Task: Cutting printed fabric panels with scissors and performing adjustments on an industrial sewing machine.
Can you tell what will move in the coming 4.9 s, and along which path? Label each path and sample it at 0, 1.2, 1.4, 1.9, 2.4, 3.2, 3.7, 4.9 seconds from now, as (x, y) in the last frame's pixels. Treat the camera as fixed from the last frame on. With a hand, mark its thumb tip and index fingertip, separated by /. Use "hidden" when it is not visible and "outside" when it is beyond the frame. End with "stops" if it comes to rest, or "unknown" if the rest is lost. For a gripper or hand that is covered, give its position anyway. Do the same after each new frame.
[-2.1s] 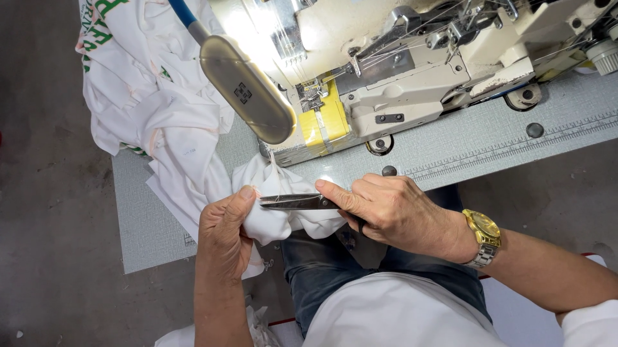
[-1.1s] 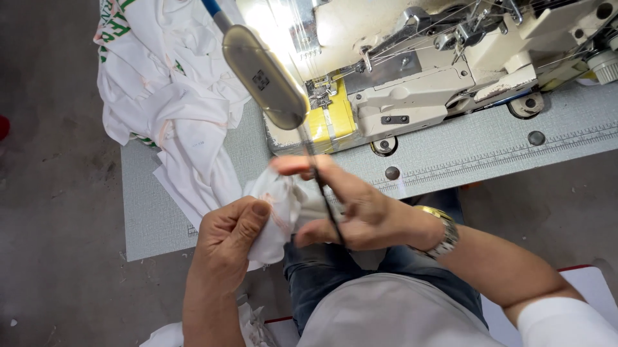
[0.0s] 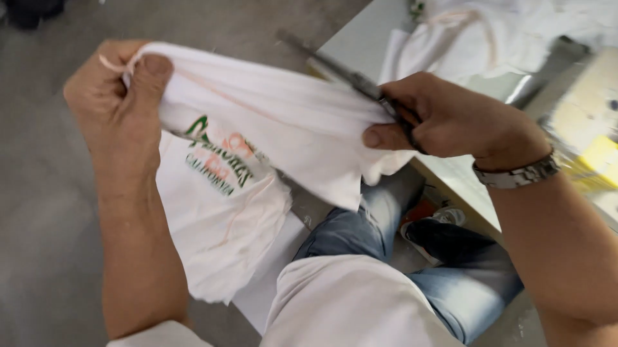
black-handled scissors: (365, 87) (190, 124) (183, 269) (369, 197) (485, 165) (499, 170) (379, 141) (357, 214)
white printed fabric panel: (275, 120) (117, 137) (179, 201) (226, 159) stops
white printed fabric panel: (444, 43) (444, 43) (444, 43) (444, 43) (427, 88) (473, 86) (400, 150) (382, 143)
white printed fabric panel: hidden hidden hidden hidden hidden outside (516, 36) (495, 48)
left hand: (159, 52)/(160, 64) (14, 149)/(48, 133) (101, 254)/(122, 245) (303, 140)/(305, 134) (379, 75)/(374, 80) (421, 138)/(429, 132) (347, 188)/(351, 178) (335, 192)/(343, 190)
right hand: (367, 142)/(398, 135) (169, 167)/(162, 155) (198, 286)/(207, 284) (371, 220)/(373, 183) (487, 196)/(502, 162) (464, 187)/(477, 167) (387, 171)/(380, 139) (376, 248)/(342, 208)

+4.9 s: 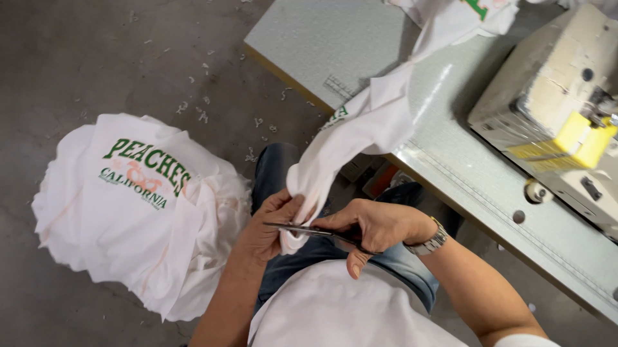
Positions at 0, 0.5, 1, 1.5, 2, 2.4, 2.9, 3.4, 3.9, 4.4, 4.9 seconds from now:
black-handled scissors: (323, 232) (360, 110) (238, 105) (243, 190) (252, 183) (253, 181) (284, 225) (250, 212) (304, 193) (370, 102) (394, 125)
white printed fabric panel: (343, 145) (253, 197) (53, 204) (125, 208) (136, 209) (136, 210) (132, 211) (135, 211) (147, 198) stops
white printed fabric panel: (464, 19) (464, 26) (303, 20) (302, 82) (305, 85) (307, 84) (308, 82) (308, 82) (308, 82) (300, 117) (351, 113)
left hand: (298, 200)/(306, 196) (174, 226)/(201, 216) outside (148, 262)/(128, 253) (217, 237)/(205, 218) (242, 255)/(246, 243) (239, 203)/(238, 205) (234, 208)/(236, 216) (245, 112)/(223, 87) (323, 162)/(330, 146) (336, 155)/(320, 125)
right hand: (348, 274)/(307, 224) (387, 139)/(355, 121) (209, 137)/(209, 122) (246, 204)/(239, 190) (252, 201)/(252, 185) (254, 201)/(253, 186) (278, 251)/(266, 213) (254, 243)/(244, 209) (292, 216)/(281, 184) (334, 128)/(351, 113) (363, 156)/(369, 131)

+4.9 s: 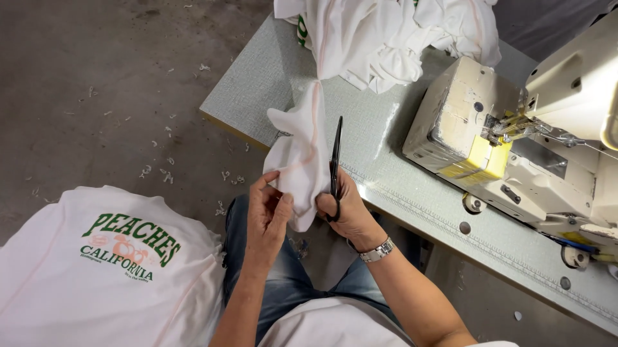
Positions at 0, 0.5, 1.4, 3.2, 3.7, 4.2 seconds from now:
black-handled scissors: (334, 166) (348, 171) (291, 283) (154, 170) (205, 240) (225, 240)
white printed fabric panel: (301, 159) (312, 200) (277, 174) outside (65, 305) (50, 314)
white printed fabric panel: (343, 39) (343, 39) (343, 39) (236, 103) (273, 130) (271, 132)
left hand: (288, 200)/(271, 175) (299, 229)/(293, 204) (239, 265)/(246, 255) outside (159, 332)/(135, 320) (203, 280)/(183, 258)
right hand: (312, 197)/(314, 174) (328, 200)/(324, 167) (306, 328)/(277, 277) (152, 198)/(140, 198) (214, 255)/(208, 249) (229, 271)/(218, 245)

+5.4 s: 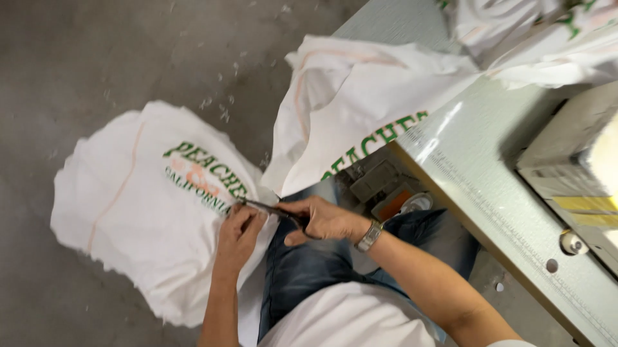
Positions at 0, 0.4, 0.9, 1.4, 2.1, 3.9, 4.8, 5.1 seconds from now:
black-handled scissors: (277, 211) (329, 214) (354, 217) (341, 197) (358, 257) (263, 174) (299, 239) (268, 224)
white printed fabric panel: (357, 106) (357, 106) (354, 99) (372, 133) (391, 171) (70, 216) (161, 202) (155, 210)
white printed fabric panel: (555, 53) (555, 53) (555, 53) (555, 53) (555, 53) (382, 103) (371, 125) (371, 125)
left hand: (266, 211)/(261, 215) (285, 116)/(286, 107) (266, 115)/(256, 96) (292, 194)/(296, 187) (305, 220)/(300, 222) outside (259, 214)/(257, 212) (251, 216)/(258, 219)
right hand: (282, 241)/(268, 200) (328, 250)/(311, 204) (351, 247)/(339, 206) (338, 230)/(327, 188) (369, 299)/(350, 274) (257, 197)/(257, 195) (297, 259)/(286, 238) (264, 257)/(259, 223)

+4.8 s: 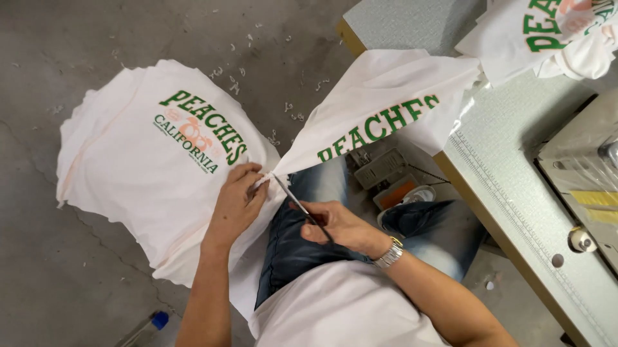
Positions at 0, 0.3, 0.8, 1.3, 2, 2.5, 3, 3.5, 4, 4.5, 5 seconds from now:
black-handled scissors: (304, 210) (275, 192) (364, 175) (463, 159) (479, 213) (432, 222) (366, 241) (313, 219) (315, 239) (428, 75) (308, 100)
white printed fabric panel: (386, 106) (386, 106) (386, 106) (367, 135) (391, 184) (365, 175) (370, 168) (373, 160) (382, 167) (288, 143) (117, 172)
white printed fabric panel: (541, 34) (541, 34) (541, 34) (541, 34) (541, 34) (541, 34) (541, 34) (541, 34) (541, 34) (485, 30) (378, 28)
left hand: (266, 182)/(264, 180) (258, 183)/(265, 187) (302, 184)/(299, 162) (401, 210)/(408, 203) (327, 160)/(372, 162) (288, 169)/(283, 150) (302, 194)/(298, 199) (266, 207)/(278, 196) (330, 207)/(312, 224) (134, 113)/(144, 137) outside/(46, 306)
right hand: (301, 229)/(291, 209) (269, 223)/(265, 190) (344, 184)/(347, 157) (442, 177)/(437, 138) (441, 211)/(439, 166) (407, 221)/(422, 200) (367, 267)/(344, 225) (323, 262)/(292, 220) (319, 286)/(295, 245) (438, 97)/(413, 78) (302, 131)/(297, 124)

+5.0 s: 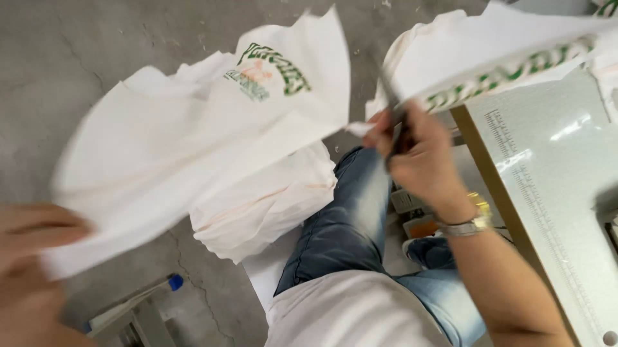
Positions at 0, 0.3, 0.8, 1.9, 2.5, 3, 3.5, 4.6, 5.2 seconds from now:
black-handled scissors: (396, 111) (346, 173) (369, 178) (408, 200) (478, 197) (487, 193) (501, 210) (365, 244) (369, 265)
white printed fabric panel: (212, 135) (238, 148) (236, 144) (261, 143) stops
white printed fabric panel: (483, 58) (453, 109) (466, 106) (466, 106) (468, 118) (451, 162) (456, 204) (417, 179) (423, 176)
white printed fabric panel: hidden hidden hidden outside outside outside outside outside (617, 113)
left hand: (91, 276)/(123, 235) (193, 263)/(215, 250) (331, 183)/(329, 182) (372, 126)/(377, 112) (399, 185)/(395, 177) (408, 198)/(396, 176) (419, 240)/(419, 204) (330, 233)/(324, 207) (370, 211)/(343, 233)
right hand: (380, 139)/(380, 130) (345, 187)/(353, 192) (356, 199)/(362, 179) (383, 212)/(392, 175) (442, 210)/(451, 184) (454, 209)/(455, 186) (475, 228)/(471, 202) (365, 286)/(342, 240) (377, 319)/(351, 255)

